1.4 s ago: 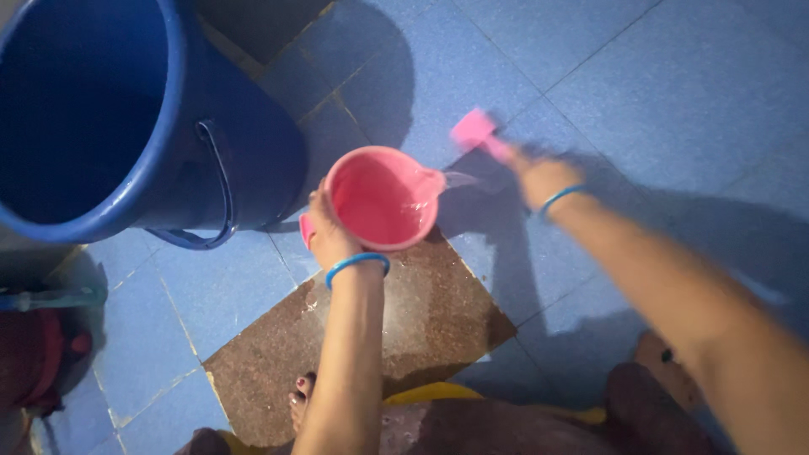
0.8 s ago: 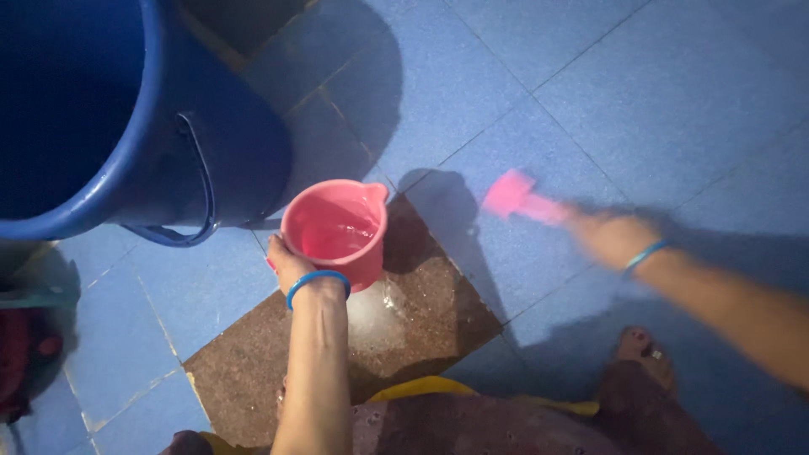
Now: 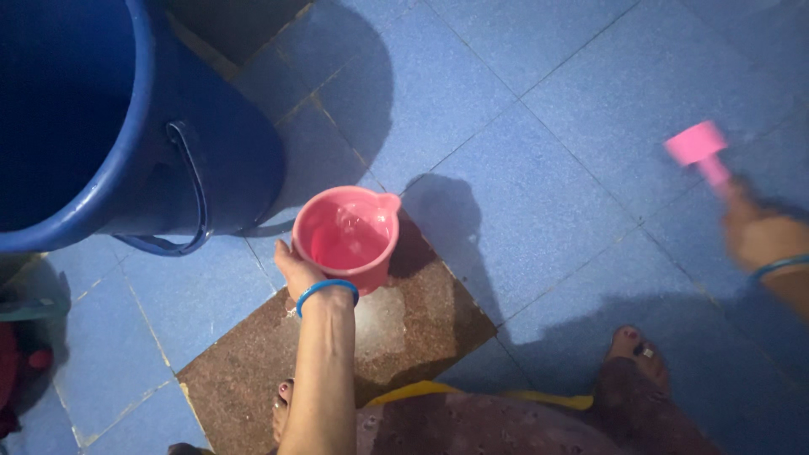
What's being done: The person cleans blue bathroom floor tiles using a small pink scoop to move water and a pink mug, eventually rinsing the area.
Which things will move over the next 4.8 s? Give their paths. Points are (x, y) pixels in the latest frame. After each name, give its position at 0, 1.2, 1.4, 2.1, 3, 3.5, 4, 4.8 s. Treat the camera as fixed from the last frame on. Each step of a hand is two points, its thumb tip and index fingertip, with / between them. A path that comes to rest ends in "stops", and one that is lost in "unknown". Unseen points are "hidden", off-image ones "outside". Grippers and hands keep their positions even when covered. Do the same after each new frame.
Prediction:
pink plastic mug: (346, 236) (313, 243) (320, 232) (308, 224) (277, 212) (294, 170) (292, 209) (312, 220)
small pink scoop-like brush: (708, 162) (521, 120) (522, 119) (565, 100) (406, 136) (570, 52) (419, 203) (526, 119)
left hand: (279, 244)/(306, 218) (256, 242)/(275, 227) (257, 225)/(279, 219) (244, 228)/(268, 218) (229, 211)/(229, 200) (236, 169)/(246, 160) (224, 208)/(256, 198) (245, 216)/(276, 207)
right hand: (719, 216)/(727, 185) (545, 154)/(553, 144) (539, 165)/(549, 153) (560, 150)/(575, 139) (442, 174)/(441, 168) (545, 105)/(561, 90) (467, 225)/(469, 217) (558, 157)/(563, 147)

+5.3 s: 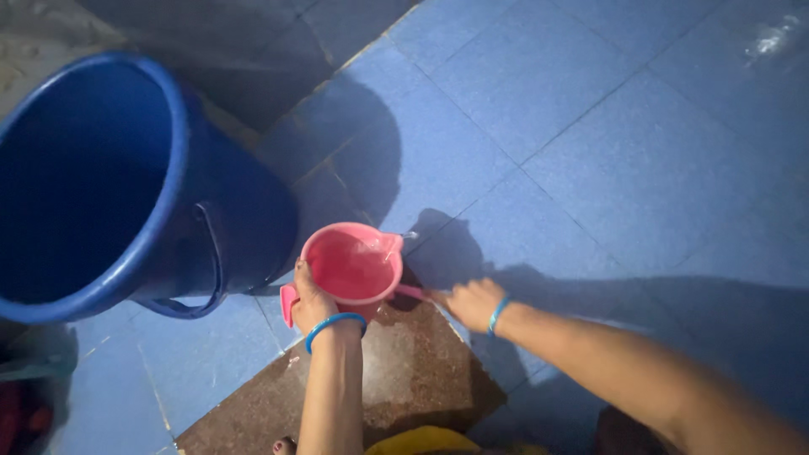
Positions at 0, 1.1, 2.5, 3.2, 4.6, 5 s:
pink plastic mug: (350, 265) (314, 232) (309, 262) (340, 267) (401, 242) (399, 243)
small pink scoop-like brush: (412, 292) (426, 163) (612, 121) (642, 164) (663, 141) (572, 227)
left hand: (297, 261)/(322, 257) (262, 234)/(270, 224) (253, 261)/(269, 250) (281, 259)/(289, 246) (350, 232)/(367, 225) (347, 231)/(365, 226)
right hand: (461, 299)/(444, 283) (458, 198)/(456, 180) (596, 171)/(599, 140) (635, 210)/(643, 191) (666, 196)/(670, 171) (603, 274)/(605, 261)

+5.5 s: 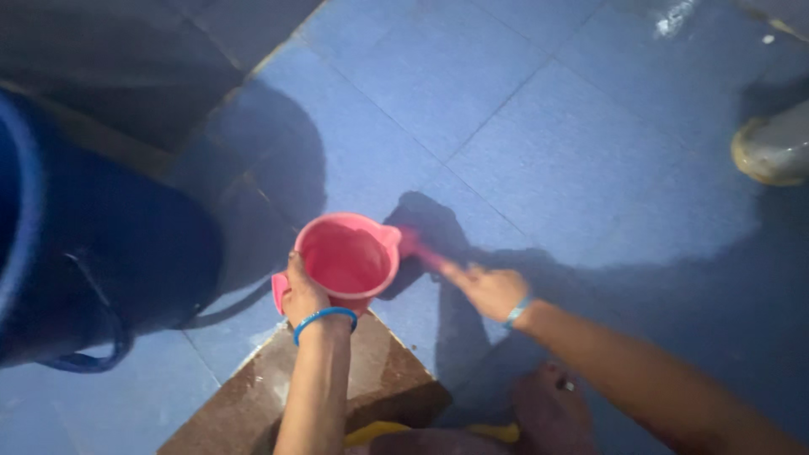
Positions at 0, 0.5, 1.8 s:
pink plastic mug: (345, 259) (335, 262) (331, 250)
small pink scoop-like brush: (423, 253) (576, 154) (517, 173)
left hand: (289, 254)/(311, 250) (281, 256)/(307, 251) (278, 242)/(281, 229)
right hand: (488, 275)/(473, 258) (590, 215)/(593, 182) (540, 224)/(539, 199)

